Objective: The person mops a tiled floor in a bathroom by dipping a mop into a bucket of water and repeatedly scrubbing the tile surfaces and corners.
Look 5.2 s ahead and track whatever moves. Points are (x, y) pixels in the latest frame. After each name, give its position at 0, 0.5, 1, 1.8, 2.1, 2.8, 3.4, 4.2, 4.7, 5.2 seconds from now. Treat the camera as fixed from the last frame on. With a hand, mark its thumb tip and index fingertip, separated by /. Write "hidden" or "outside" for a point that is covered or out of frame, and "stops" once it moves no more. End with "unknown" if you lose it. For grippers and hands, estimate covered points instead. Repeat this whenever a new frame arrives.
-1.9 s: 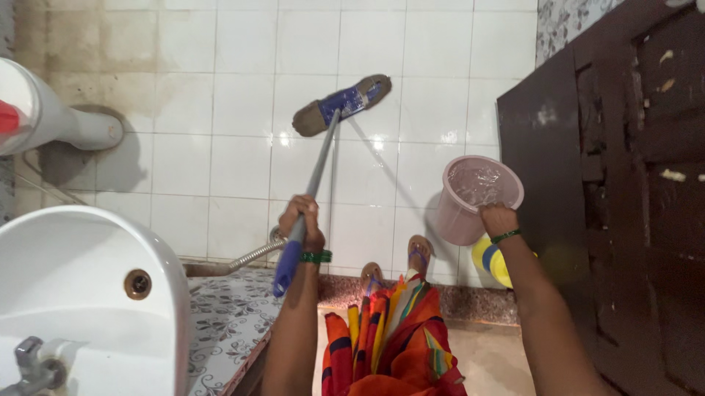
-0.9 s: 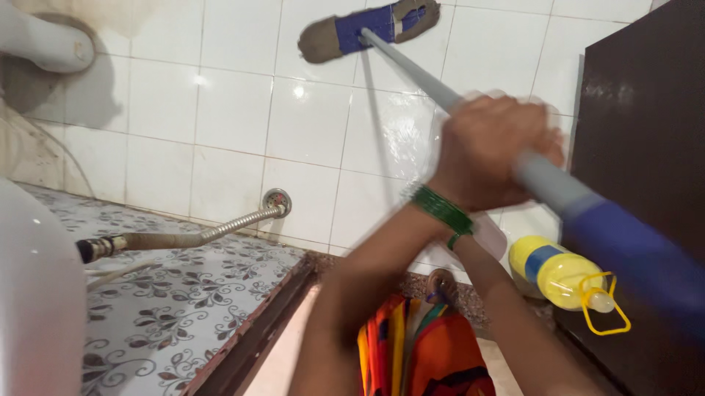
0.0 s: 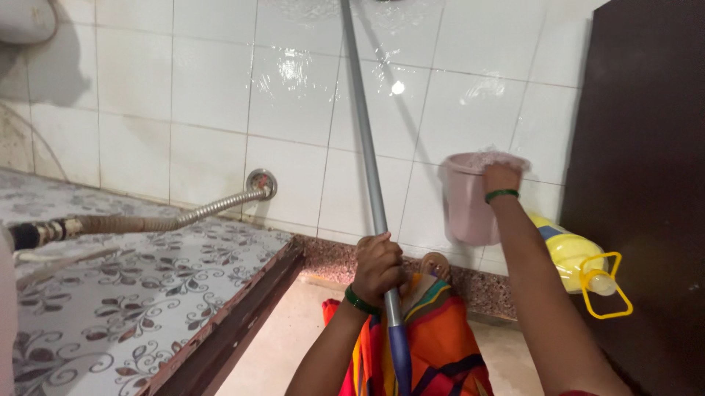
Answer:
blue flat mop with grey handle: (363, 126) (312, 130) (314, 108) (344, 187) (341, 242) outside outside (370, 301) (478, 340) outside
small pink bucket: (477, 198) (396, 174) (176, 132) stops
left hand: (412, 275)/(402, 276) (325, 252)/(321, 258) (335, 239)/(326, 244) (413, 295)/(400, 299) (418, 353)/(411, 360) outside outside (440, 374)/(430, 373) outside outside
right hand: (489, 173)/(490, 173) (391, 197)/(398, 193) (332, 170)/(328, 164) (443, 252)/(429, 237) (421, 383)/(422, 345) outside outside outside/(433, 377) outside outside

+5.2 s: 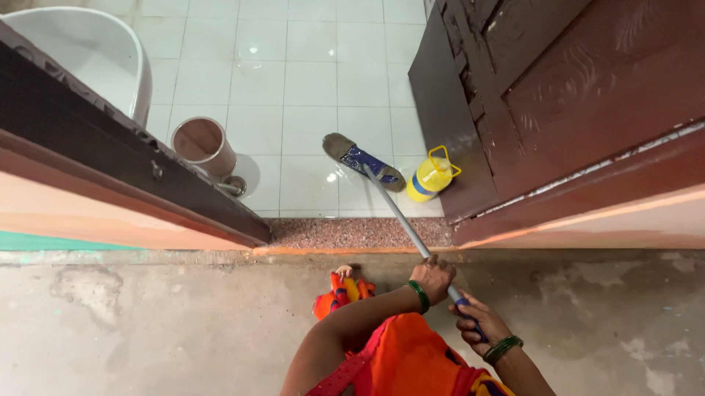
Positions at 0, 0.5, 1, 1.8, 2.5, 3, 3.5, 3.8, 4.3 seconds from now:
blue flat mop with grey handle: (394, 209) (388, 179) (364, 77) (371, 113) (380, 105) (332, 85) (297, 28) outside (386, 5)
left hand: (444, 285)/(448, 275) (423, 248)/(428, 228) (369, 127)/(374, 121) (401, 170)/(401, 178) (420, 143)/(418, 152) (383, 98)/(385, 106) (338, 44)/(338, 55) (356, 9)/(352, 22) (393, 36)/(387, 45)
right hand: (462, 305)/(458, 290) (437, 259)/(438, 245) (380, 121)/(386, 119) (406, 173)/(409, 171) (428, 162)/(427, 149) (391, 98)/(384, 97) (340, 53)/(338, 53) (353, 23)/(353, 24) (381, 48)/(389, 46)

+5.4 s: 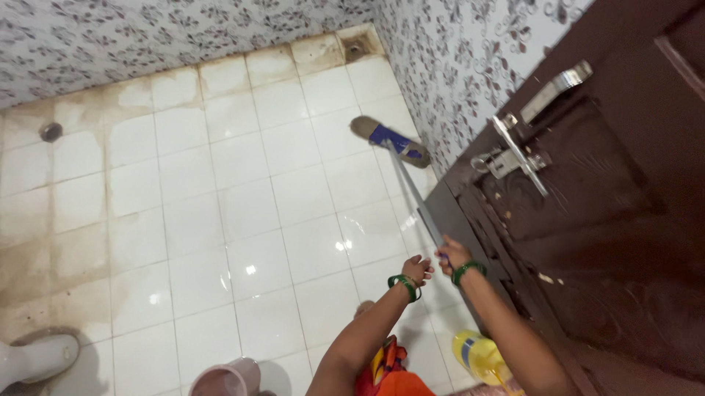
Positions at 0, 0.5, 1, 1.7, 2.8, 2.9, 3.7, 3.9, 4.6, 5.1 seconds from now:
blue flat mop with grey handle: (411, 187) (394, 171) (417, 264) (447, 344) outside outside outside outside (427, 367) outside
left hand: (431, 256)/(422, 254) (390, 255)/(390, 254) (472, 308)/(476, 316) (500, 385)/(507, 387) outside outside outside outside outside outside
right hand: (438, 247)/(442, 232) (415, 234)/(421, 216) (480, 353)/(474, 320) outside outside outside outside outside outside outside

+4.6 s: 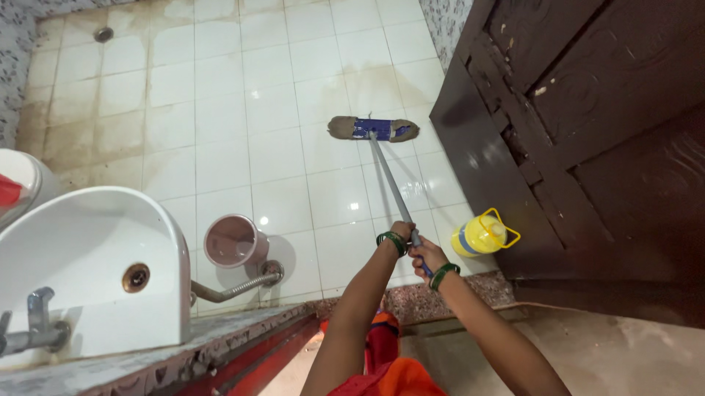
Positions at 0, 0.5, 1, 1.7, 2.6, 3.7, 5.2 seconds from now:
blue flat mop with grey handle: (391, 181) (417, 279) outside (430, 243) (476, 355) (385, 301) outside
left hand: (418, 219)/(420, 224) (462, 336)/(462, 345) outside (464, 289)/(470, 296) outside (438, 336)/(438, 340) outside
right hand: (414, 249)/(411, 242) outside/(470, 370) outside (472, 330)/(464, 324) outside outside/(448, 375) outside

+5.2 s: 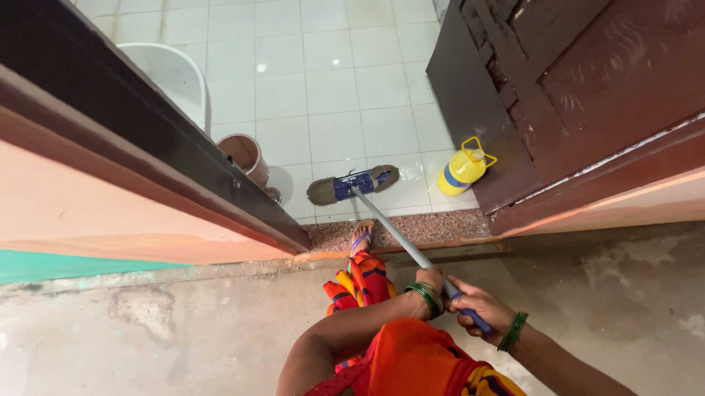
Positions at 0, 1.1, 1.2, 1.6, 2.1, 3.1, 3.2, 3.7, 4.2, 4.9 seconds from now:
blue flat mop with grey handle: (387, 223) (341, 98) (344, 99) (362, 98) (380, 64) outside outside outside (391, 36) outside
left hand: (438, 265)/(441, 272) (366, 131)/(369, 139) (367, 134)/(371, 141) (392, 137)/(392, 148) (409, 99)/(411, 109) outside/(406, 12) outside/(402, 3) (402, 6)/(397, 19) (413, 76)/(408, 90) outside/(401, 2)
right hand: (456, 299)/(450, 278) (358, 144)/(359, 140) (359, 145)/(363, 142) (384, 138)/(387, 136) (405, 93)/(405, 94) (399, 14)/(405, 20) (395, 6)/(402, 12) (392, 9)/(399, 11) (406, 62)/(410, 69) outside

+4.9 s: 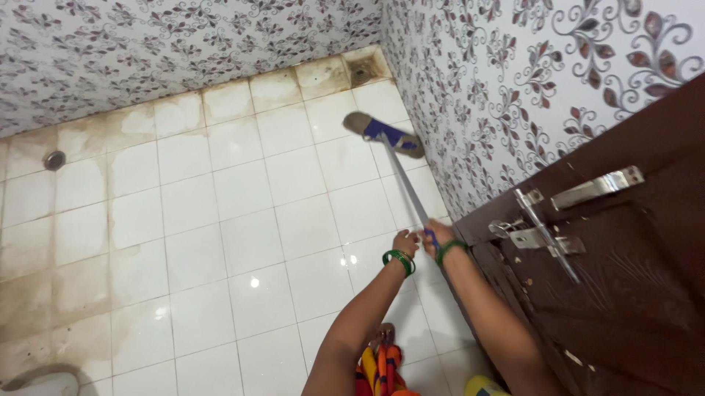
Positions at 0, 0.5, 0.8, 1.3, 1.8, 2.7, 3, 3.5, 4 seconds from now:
blue flat mop with grey handle: (404, 179) (406, 198) (410, 270) (400, 295) (372, 176) (426, 349) outside (366, 390) outside
left hand: (419, 227)/(413, 225) (414, 263)/(419, 269) (457, 337)/(466, 342) (472, 362)/(477, 365) (402, 216)/(405, 225) outside outside outside outside
right hand: (428, 220)/(424, 224) (433, 265)/(437, 254) (475, 373)/(469, 353) (477, 376)/(466, 360) (402, 226)/(398, 223) outside outside outside outside

